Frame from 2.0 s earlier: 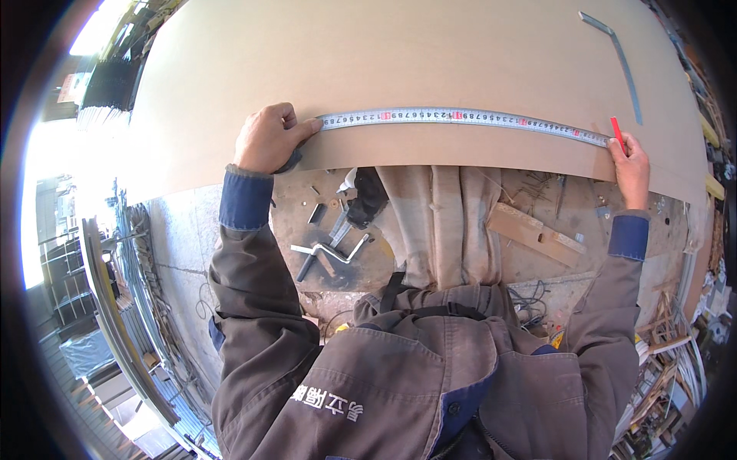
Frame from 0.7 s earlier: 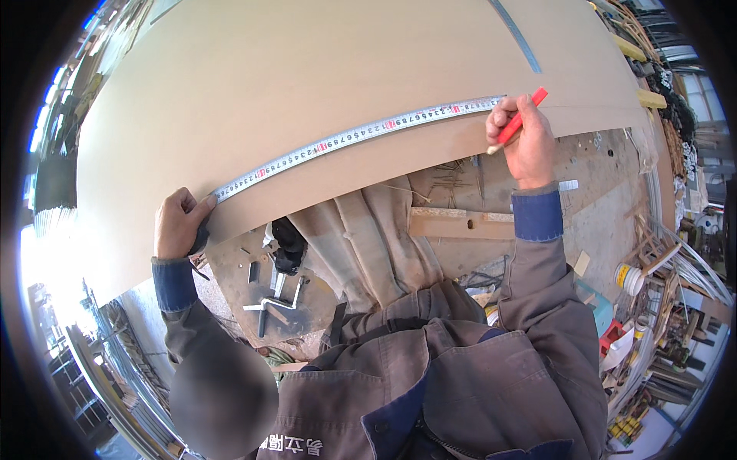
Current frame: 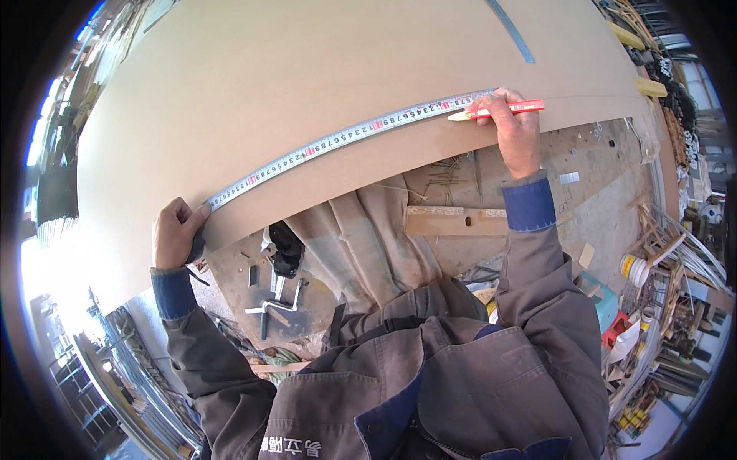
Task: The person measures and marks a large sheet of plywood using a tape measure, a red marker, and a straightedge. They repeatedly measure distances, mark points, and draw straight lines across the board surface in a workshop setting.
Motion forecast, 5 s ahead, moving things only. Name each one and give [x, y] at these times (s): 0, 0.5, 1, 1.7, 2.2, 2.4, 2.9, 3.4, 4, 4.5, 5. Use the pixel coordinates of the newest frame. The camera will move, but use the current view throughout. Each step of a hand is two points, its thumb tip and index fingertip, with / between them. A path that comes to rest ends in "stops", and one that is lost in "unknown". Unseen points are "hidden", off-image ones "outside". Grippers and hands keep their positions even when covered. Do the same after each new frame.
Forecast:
tape measure with black case: [328, 144] [327, 144] [324, 145] [324, 145] [329, 140] [321, 143] [298, 153] [280, 163] [267, 170] [241, 185] [244, 182]
red carpenter's pencil: [499, 110] [482, 110] [467, 115] [465, 115] [464, 115] [462, 111] [411, 148] [303, 178] [283, 178] [262, 181] [266, 180]
left hand: [204, 207]/[189, 226] [204, 208]/[189, 226] [204, 208]/[188, 227] [204, 208]/[189, 227] [205, 207]/[190, 227] [207, 206]/[191, 225] [212, 204]/[193, 222] [213, 202]/[194, 222] [213, 203]/[198, 217] [213, 202]/[197, 217] [214, 204]/[201, 210]
right hand: [486, 93]/[481, 108] [461, 101]/[458, 110] [446, 109]/[443, 117] [440, 108]/[439, 117] [441, 108]/[439, 116] [442, 104]/[440, 111] [391, 137]/[387, 142] [284, 177]/[285, 178] [264, 179]/[268, 185] [246, 184]/[248, 190] [247, 181]/[252, 186]

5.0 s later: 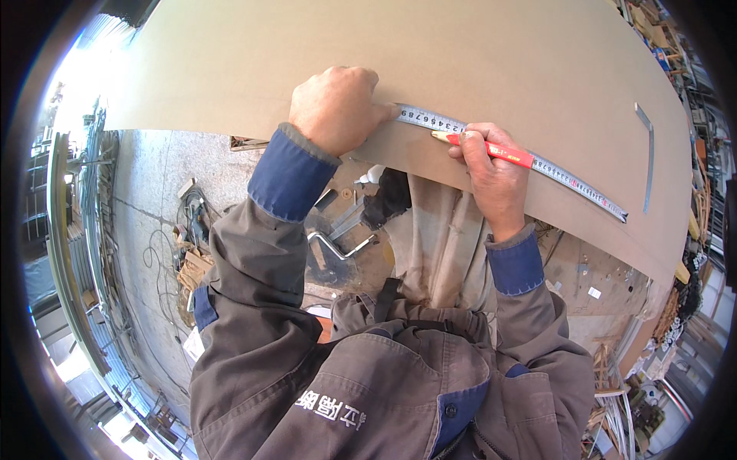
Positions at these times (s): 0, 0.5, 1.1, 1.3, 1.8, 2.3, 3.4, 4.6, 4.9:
tape measure with black case: [443, 123] [443, 123] [446, 122] [451, 123] [497, 129] [501, 129] [435, 66] [405, 117] [408, 117]
red carpenter's pencil: [485, 148] [484, 148] [481, 148] [480, 150] [480, 153] [551, 255] [574, 272] stops
left hand: [390, 111]/[360, 102] [391, 111]/[360, 103] [390, 109]/[359, 103] [390, 109]/[355, 105] [387, 106]/[345, 108] [385, 107]/[342, 111] [353, 97]/[340, 108] [326, 105]/[300, 105] [325, 105]/[305, 105]
right hand: [468, 132]/[458, 137] [467, 133]/[457, 134] [464, 133]/[455, 136] [463, 134]/[455, 135] [461, 141]/[454, 147] [555, 243]/[536, 246] [582, 256]/[568, 255] stops

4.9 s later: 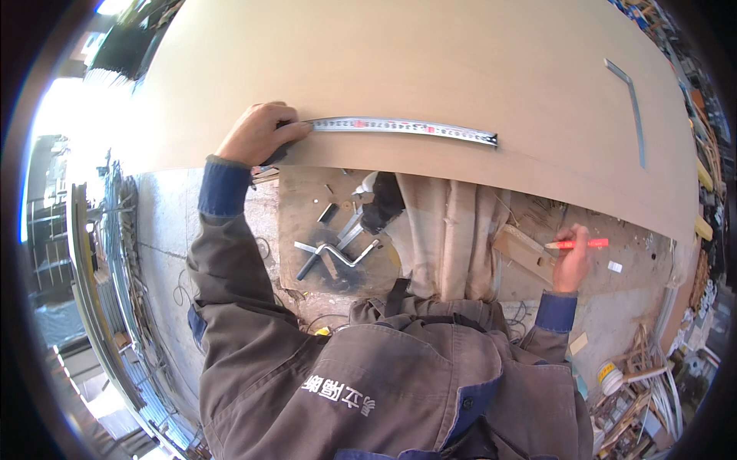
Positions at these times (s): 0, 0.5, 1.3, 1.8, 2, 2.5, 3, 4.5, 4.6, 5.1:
tape measure with black case: [378, 125] [377, 127] [290, 55] [240, 57] [258, 69] [279, 77] [280, 75] [395, 346] [380, 348] [275, 348]
red carpenter's pencil: [578, 244] [574, 244] [566, 242] [573, 232] [573, 214] [573, 213] [572, 212] [530, 236] [491, 251] [269, 335]
left hand: [304, 129]/[290, 133] [299, 129]/[286, 135] [264, 107]/[270, 125] [246, 123]/[264, 136] [263, 139]/[276, 149] [278, 152]/[288, 157] [282, 153]/[292, 159] [387, 321]/[397, 325] [369, 322]/[382, 325] [259, 330]/[272, 327]
right hand: [582, 227]/[571, 226] [578, 227]/[565, 228] [569, 227]/[556, 228] [575, 215]/[561, 209] [577, 198]/[558, 206] [578, 194]/[557, 204] [574, 193]/[557, 203] [522, 221]/[512, 223] [479, 240]/[471, 239] [267, 343]/[271, 330]

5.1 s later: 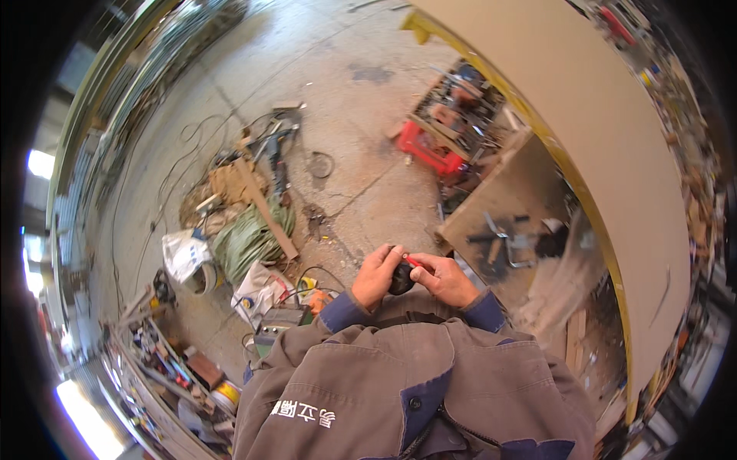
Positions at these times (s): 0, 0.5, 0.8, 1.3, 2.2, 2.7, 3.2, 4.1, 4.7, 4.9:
tape measure with black case: [400, 278] [323, 166] [359, 41] [480, 12] [492, 2] outside [539, 17] [562, 23] [567, 11] [567, 11]
red carpenter's pencil: [413, 262] [347, 158] [396, 44] [506, 16] [518, 15] [541, 11] [553, 31] [550, 20] [554, 46] [566, 57]
left hand: [399, 247]/[406, 256] [309, 190]/[315, 189] [277, 241]/[272, 253] [271, 104]/[271, 111] [320, 37]/[315, 42] outside/[377, 2] outside [521, 4]/[519, 4] [547, 12]/[543, 13] [542, 9]/[538, 9]
right hand: [414, 269]/[412, 259] [336, 169]/[339, 161] [378, 49]/[383, 48] [495, 10]/[494, 22] [514, 11]/[506, 20] [537, 7]/[532, 15] [553, 30]/[541, 37] [551, 22]/[545, 29] [552, 41]/[548, 43] [565, 53]/[561, 54]

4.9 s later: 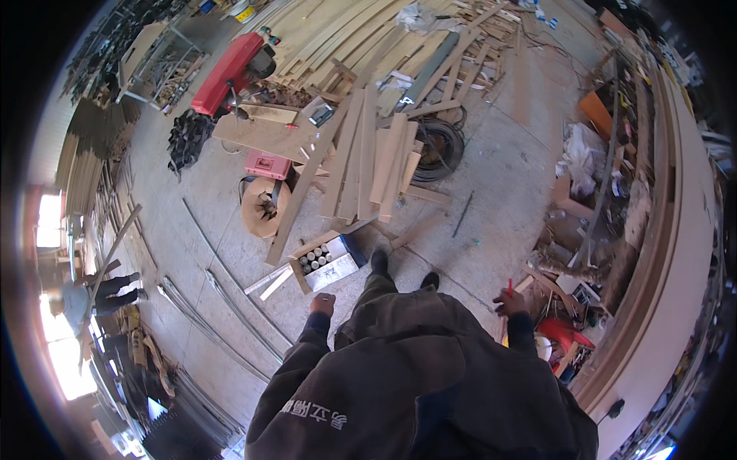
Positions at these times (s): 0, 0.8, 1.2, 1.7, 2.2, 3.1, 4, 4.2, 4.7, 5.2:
red carpenter's pencil: [510, 290] [487, 293] [443, 228] [470, 207] [558, 323] [559, 293] hidden hidden hidden [572, 256]
long narrow wooden strip: [316, 159] [338, 139] [320, 133] [428, 162] [460, 158] [478, 139] [478, 139] [478, 139] [478, 144] [513, 111]
left hand: [335, 295]/[332, 297] [293, 236]/[283, 224] [269, 188]/[276, 189] [438, 174]/[455, 189] [497, 224]/[504, 228] [436, 217]/[431, 219] [480, 152]/[477, 154] [478, 144]/[475, 147] [471, 139]/[468, 138] [504, 121]/[502, 123]
right hand: [501, 292]/[498, 294] [476, 299]/[475, 297] [433, 232]/[432, 234] [456, 210]/[444, 221] [551, 316]/[543, 313] [556, 285]/[548, 287] [635, 277]/[628, 280] [647, 304]/[640, 307] [648, 291]/[645, 299] [574, 253]/[571, 257]

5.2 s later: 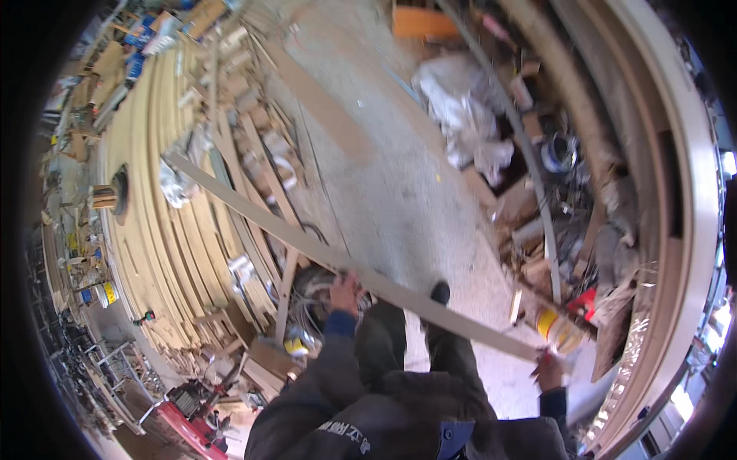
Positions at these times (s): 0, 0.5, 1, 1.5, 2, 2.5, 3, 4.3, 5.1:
red carpenter's pencil: [541, 355] [512, 365] [511, 344] [520, 380] [561, 387] [626, 322] [593, 379] [622, 379] [634, 360]
long narrow wooden strip: [346, 267] [299, 226] [606, 39] [708, 194] [707, 231] [695, 237] [688, 255] [675, 277] [695, 276]
large tan plywood sheet: [698, 161] [698, 161] [698, 161] [698, 161] [698, 161] [698, 161] [647, 109] [594, 156] [696, 194]
left hand: [352, 269]/[352, 267] [346, 276]/[346, 267] [681, 198]/[671, 180] [710, 217]/[701, 215] [701, 227]/[702, 207] [696, 206]/[701, 196] outside outside [658, 159]/[648, 169]
right hand: [542, 355]/[541, 351] [507, 370]/[505, 373] [503, 343]/[497, 340] [521, 373]/[513, 367] [568, 373]/[557, 363] [627, 309]/[619, 302] [585, 369]/[591, 373] [625, 365]/[612, 364] [638, 353]/[625, 352]

